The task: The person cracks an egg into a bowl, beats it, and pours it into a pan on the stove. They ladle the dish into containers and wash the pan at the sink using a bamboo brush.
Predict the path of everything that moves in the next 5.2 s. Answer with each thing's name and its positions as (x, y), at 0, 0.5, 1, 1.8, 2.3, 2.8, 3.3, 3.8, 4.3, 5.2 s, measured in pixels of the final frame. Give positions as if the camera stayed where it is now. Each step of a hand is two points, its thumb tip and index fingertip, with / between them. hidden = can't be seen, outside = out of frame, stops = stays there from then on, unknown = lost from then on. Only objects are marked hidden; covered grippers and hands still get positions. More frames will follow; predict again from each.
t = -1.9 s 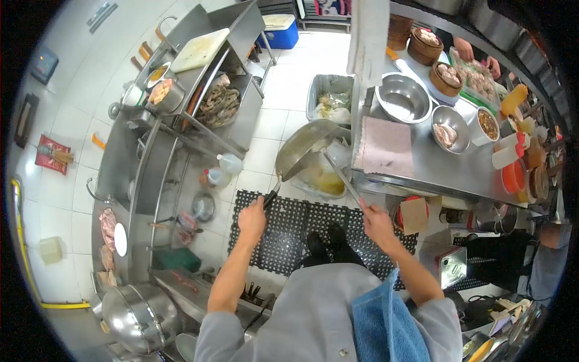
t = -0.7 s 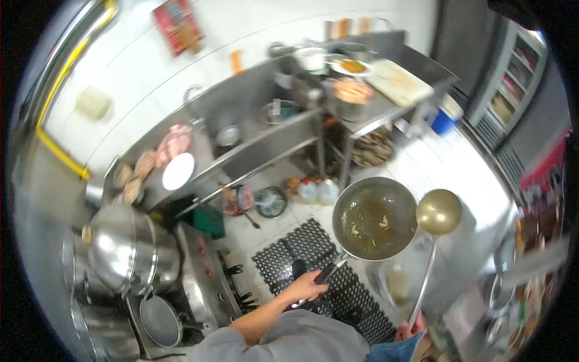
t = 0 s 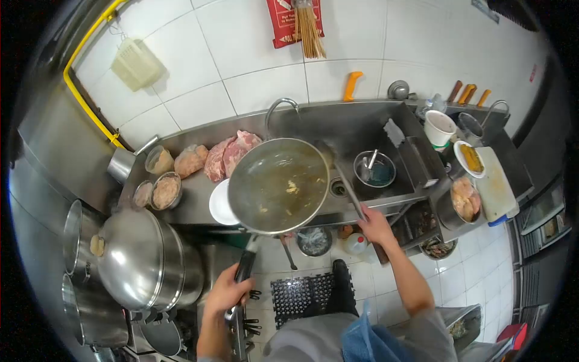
metal wok with black handle: (278, 186) (295, 175) (317, 170) (318, 174) (318, 174) (318, 174) hidden hidden hidden hidden
long-handled metal ladle: (342, 179) (351, 165) (375, 172) (338, 151) (334, 162) (309, 206) hidden hidden hidden hidden
left hand: (254, 284)/(252, 277) (288, 247)/(284, 246) (306, 202)/(300, 201) (296, 141)/(294, 140) (311, 112)/(310, 117) (264, 258)/(269, 259) outside outside outside outside
right hand: (360, 221)/(360, 205) (373, 182)/(373, 181) (411, 184)/(406, 180) (370, 201)/(361, 184) (345, 200)/(344, 198) (308, 274)/(299, 270) outside outside outside outside

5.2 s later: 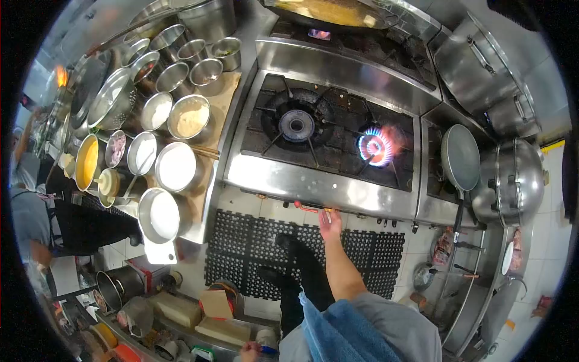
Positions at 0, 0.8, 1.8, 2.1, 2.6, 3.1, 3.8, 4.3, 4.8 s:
perforated steel colander: (113, 98) (113, 98) (113, 98) (113, 98) (113, 98) (113, 97) (45, 279) outside outside
white paper towel: (109, 96) (109, 96) (109, 96) (109, 96) (109, 96) (116, 95) (50, 260) outside outside
left hand: (255, 342)/(258, 345) (248, 342)/(253, 348) (247, 339)/(250, 342) (241, 341)/(245, 345) (240, 345)/(241, 344) (251, 345)/(256, 342) (225, 360)/(227, 357) outside outside
right hand: (339, 209)/(334, 208) (340, 209)/(330, 207) (339, 208)/(330, 207) (341, 211)/(331, 211) (199, 191)/(199, 183) (125, 83)/(125, 86) (31, 234)/(33, 235) unknown

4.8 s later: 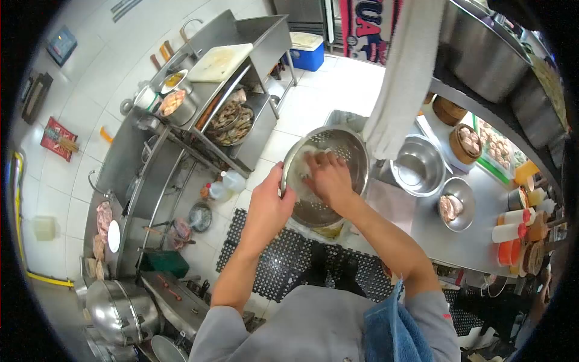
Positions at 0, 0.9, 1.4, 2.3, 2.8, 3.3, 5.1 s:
perforated steel colander: (326, 176) (295, 138) (369, 218) (434, 159) hidden hidden hidden
white paper towel: (304, 172) (316, 189) (316, 195) (316, 204) (316, 204) hidden hidden
left hand: (290, 186)/(283, 165) (268, 154)/(267, 148) (338, 225)/(335, 213) (275, 291)/(270, 289) (252, 297)/(253, 298) (204, 303)/(207, 303) (111, 187)/(112, 186)
right hand: (311, 177)/(309, 157) (320, 188)/(312, 182) (404, 235)/(406, 224) (459, 230)/(452, 225) (315, 239)/(312, 231) (167, 205)/(169, 202) (133, 186)/(139, 185)

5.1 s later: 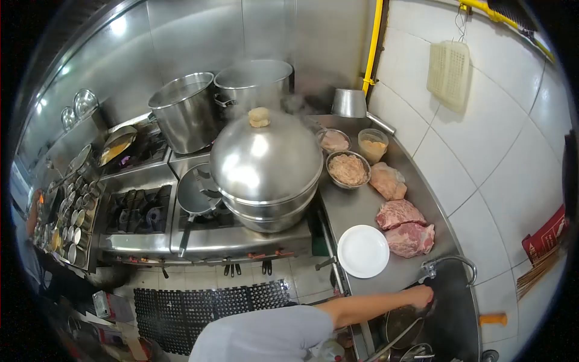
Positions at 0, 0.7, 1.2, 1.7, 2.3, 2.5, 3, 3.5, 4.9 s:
long-handled metal ladle: (401, 336) (401, 336) (413, 319) (408, 307) (403, 303) (406, 298) (398, 314) (402, 312) (397, 311)
green scouring pad: outside outside outside (405, 307) (408, 312) (410, 314) (413, 319) (410, 301) (429, 304)
left hand: (422, 304)/(423, 304) (369, 324)/(378, 314) (398, 311)/(398, 304) (395, 302)/(397, 296) (391, 300)/(400, 294) (384, 297)/(398, 291) (361, 323)/(378, 313) (369, 320)/(377, 310) (356, 337)/(356, 330)
right hand: (366, 359)/(369, 356) (388, 340)/(389, 334) outside (400, 316)/(400, 311) (408, 309)/(407, 301) (424, 303)/(429, 299) (419, 315)/(425, 316) (409, 311)/(413, 304) (433, 307)/(435, 303)

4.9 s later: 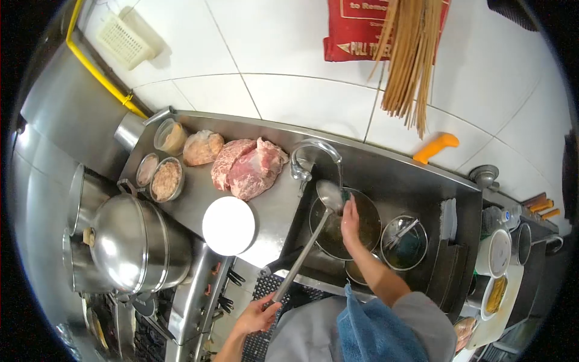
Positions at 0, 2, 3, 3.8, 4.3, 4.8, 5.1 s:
bamboo wok brush: (412, 59) (412, 59) outside (352, 239) (354, 233) (348, 219) (368, 245)
green scouring pad: (345, 196) (405, 246) stops
left hand: (279, 307)/(281, 295) (156, 338)/(156, 336) (222, 306)/(214, 297) (290, 246)/(278, 235) (292, 245)/(279, 236) (292, 245)/(280, 237) (286, 249)/(280, 236)
right hand: (345, 201)/(346, 193) (305, 229)/(312, 220) unknown

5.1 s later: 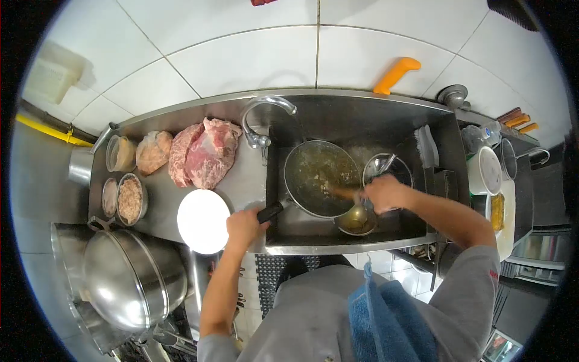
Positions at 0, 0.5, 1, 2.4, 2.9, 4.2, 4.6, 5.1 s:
metal wok with black handle: (322, 178) (326, 181) (326, 181) (325, 181) (325, 180) (330, 166) (305, 168) (307, 168)
bamboo wok brush: (351, 194) (347, 197) (338, 204) (336, 201) (341, 188) (353, 187) (342, 193) (339, 194)
left hand: (268, 224)/(258, 213) (270, 228)/(262, 214) (270, 226)/(264, 213) (270, 226)/(263, 213) (271, 226)/(263, 213) (251, 193)/(250, 191) (263, 192)/(248, 181) (266, 185)/(248, 174)
right hand: (378, 210)/(362, 197) (370, 232)/(359, 211) (367, 229)/(355, 207) (366, 223)/(349, 206) (366, 217)/(349, 197) (378, 224)/(374, 197) (360, 218)/(352, 202) (353, 216)/(347, 197)

